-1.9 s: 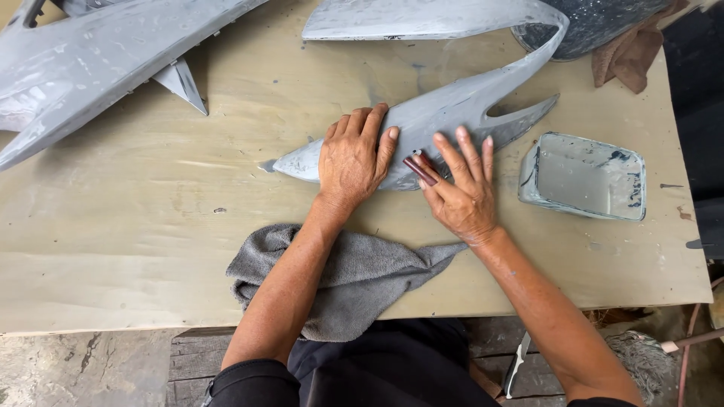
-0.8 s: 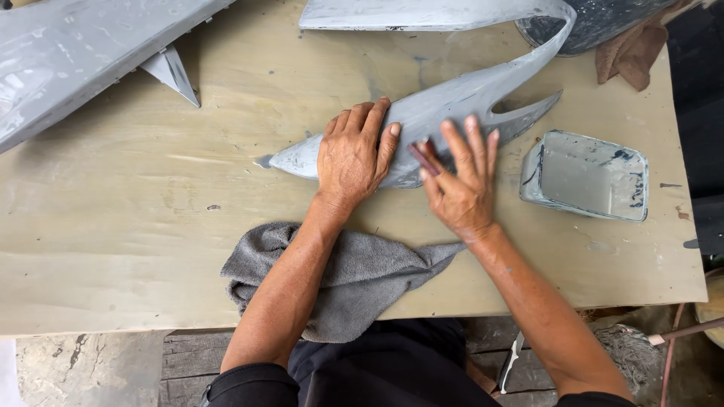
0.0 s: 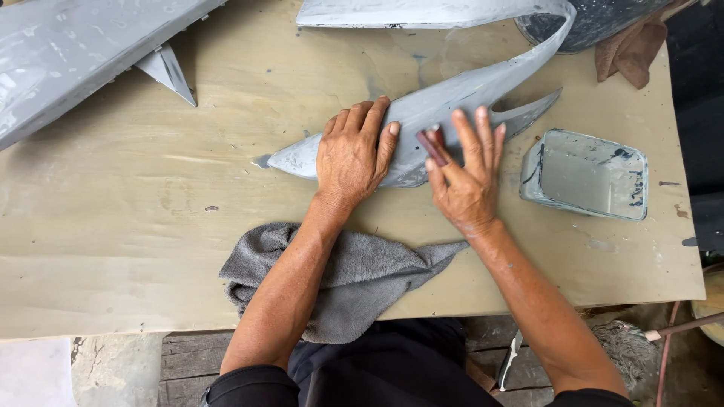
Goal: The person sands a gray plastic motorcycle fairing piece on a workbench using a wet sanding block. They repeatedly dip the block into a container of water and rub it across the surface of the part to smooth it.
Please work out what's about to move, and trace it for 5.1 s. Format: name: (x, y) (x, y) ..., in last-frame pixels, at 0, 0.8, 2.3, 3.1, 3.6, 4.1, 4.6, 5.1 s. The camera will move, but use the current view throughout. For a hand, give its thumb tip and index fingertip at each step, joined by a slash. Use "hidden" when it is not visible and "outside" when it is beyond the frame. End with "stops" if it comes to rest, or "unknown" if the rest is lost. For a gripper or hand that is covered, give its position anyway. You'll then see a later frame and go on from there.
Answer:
folded reddish-brown sandpaper: (433, 146) (433, 142) (441, 127) (438, 132) (435, 162) (415, 178) (401, 185) (429, 164)
right hand: (433, 155)/(426, 134) (434, 150)/(429, 127) (438, 137)/(434, 111) (437, 143)/(430, 117) (438, 166)/(430, 151) (419, 181)/(404, 171) (407, 190)/(392, 181) (433, 165)/(420, 148)

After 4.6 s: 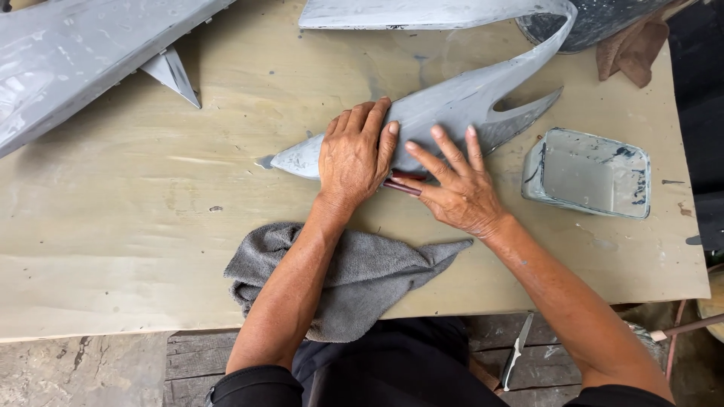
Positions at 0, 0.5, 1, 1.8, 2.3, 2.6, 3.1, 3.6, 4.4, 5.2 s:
folded reddish-brown sandpaper: (404, 184) (432, 162) (439, 147) (441, 144) (425, 153) (440, 134) (418, 151) (433, 132) (434, 138) (443, 143)
left hand: (395, 124)/(386, 100) (396, 124)/(387, 99) (398, 124)/(390, 100) (399, 122)/(391, 99) (398, 122)/(390, 97) (399, 121)/(392, 97) (399, 121)/(392, 98) (400, 121)/(392, 97) (406, 125)/(401, 97) (413, 131)/(397, 97)
right hand: (410, 188)/(395, 180) (435, 164)/(422, 147) (440, 154)/(432, 135) (442, 151)/(435, 130) (427, 160)/(418, 141) (441, 142)/(435, 121) (421, 157)/(414, 138) (434, 138)/(427, 118) (436, 143)/(432, 122) (444, 151)/(440, 131)

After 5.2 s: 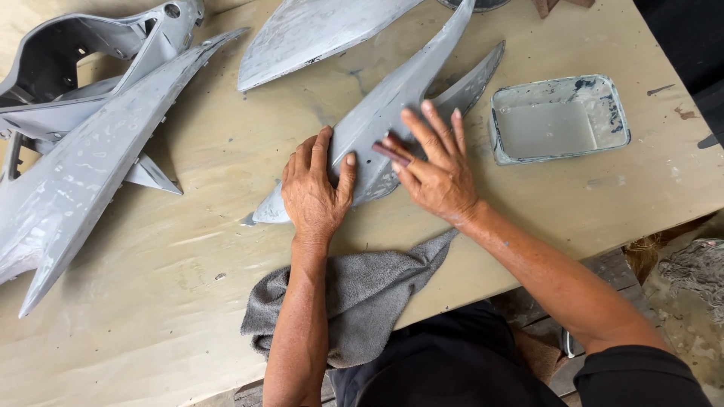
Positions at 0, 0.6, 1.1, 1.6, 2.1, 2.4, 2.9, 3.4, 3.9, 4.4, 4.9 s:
gray forked plastic fairing piece: (377, 122) (377, 119) (376, 118) (377, 122) (376, 121) (376, 121) (380, 117) (394, 123) (399, 134) (399, 140) (403, 142)
folded reddish-brown sandpaper: (393, 150) (389, 159) (393, 161) (400, 145) (410, 131) (406, 142) (430, 95) (433, 90) (430, 106) (413, 186) (415, 169)
left hand: (351, 156)/(328, 130) (351, 155)/(327, 129) (352, 157)/(328, 131) (348, 155)/(329, 130) (345, 154)/(330, 129) (343, 152)/(330, 130) (348, 133)/(329, 134) (359, 145)/(342, 147) (378, 147)/(362, 144) stops
right hand: (397, 157)/(385, 141) (393, 171)/(386, 151) (399, 168)/(391, 152) (405, 155)/(398, 133) (413, 145)/(408, 122) (410, 152)/(402, 133) (425, 112)/(420, 91) (429, 108)/(424, 94) (428, 125)/(423, 108) (409, 204)/(404, 181) (415, 183)/(413, 165)

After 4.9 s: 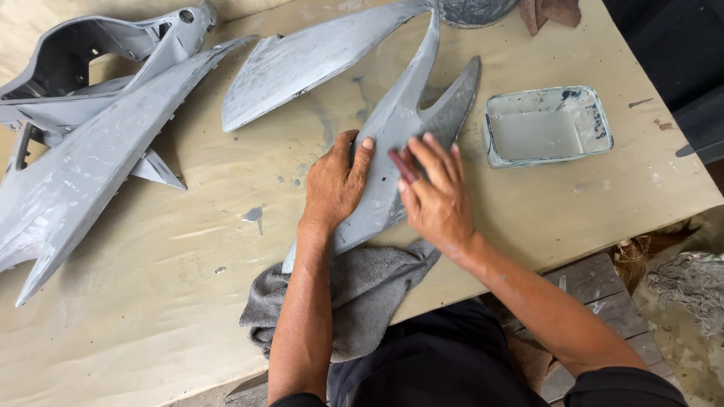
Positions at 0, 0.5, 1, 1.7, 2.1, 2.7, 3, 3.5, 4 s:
folded reddish-brown sandpaper: (403, 165) (409, 155) (397, 178) (406, 154) (410, 149) (406, 162) (393, 198) (391, 210) (392, 201)
right hand: (402, 178)/(401, 161) (404, 172)/(405, 157) (392, 195)/(394, 182) (398, 172)/(397, 158) (403, 166)/(402, 157) (406, 174)/(405, 168) (389, 214)/(387, 195) (390, 223)/(387, 209) (389, 216)/(385, 191)

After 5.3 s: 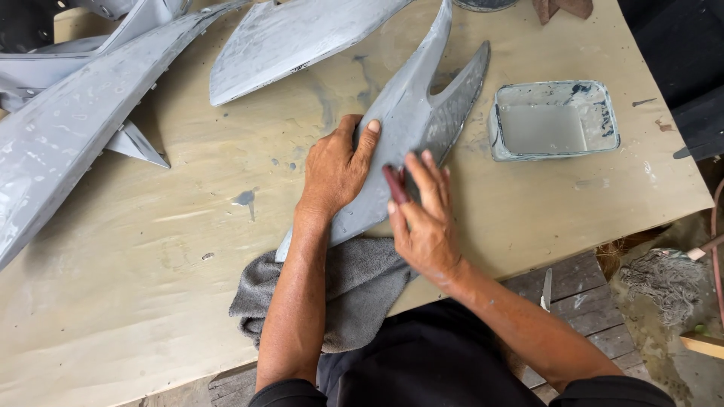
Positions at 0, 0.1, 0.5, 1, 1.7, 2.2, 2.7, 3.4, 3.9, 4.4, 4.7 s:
folded reddish-brown sandpaper: (395, 184) (391, 198) (391, 198) (401, 175) (400, 177) (482, 102) (542, 110) (554, 120) (488, 130) (399, 186) (400, 190)
left hand: (375, 125)/(366, 130) (375, 125)/(365, 131) (374, 125)/(365, 130) (374, 127)/(365, 131) (375, 127)/(364, 131) (379, 132)/(362, 123) (530, 157)/(524, 135) (523, 131)/(525, 135) (454, 112)/(450, 95) (384, 133)/(364, 114) (386, 133)/(363, 117)
right hand: (393, 200)/(389, 180) (389, 213)/(385, 199) (387, 214)/(383, 194) (401, 188)/(395, 173) (396, 193)/(391, 175) (477, 123)/(471, 110) (547, 122)/(554, 124) (563, 137)/(563, 137) (483, 151)/(480, 129) (393, 207)/(392, 181) (393, 209)/(391, 186)

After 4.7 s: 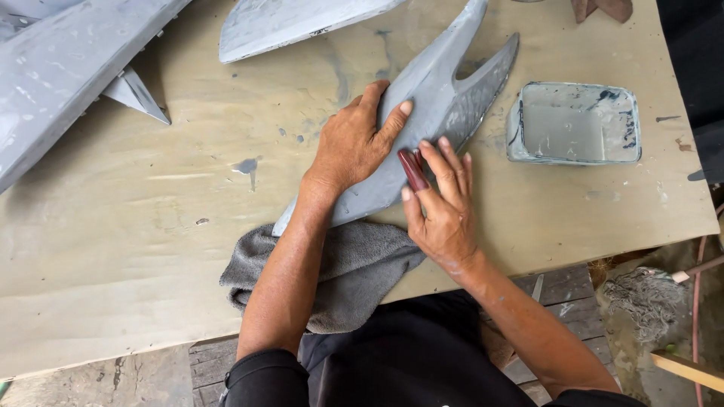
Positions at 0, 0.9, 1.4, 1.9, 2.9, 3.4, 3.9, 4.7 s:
folded reddish-brown sandpaper: (414, 170) (396, 204) (395, 212) (405, 191) (392, 213) (394, 209) (412, 176) (418, 171)
right hand: (404, 189)/(404, 165) (396, 216)/(393, 198) (397, 222)/(389, 202) (405, 202)/(399, 180) (392, 223)/(385, 202) (396, 219)/(391, 202) (407, 190)/(406, 167) (409, 189)/(411, 162)

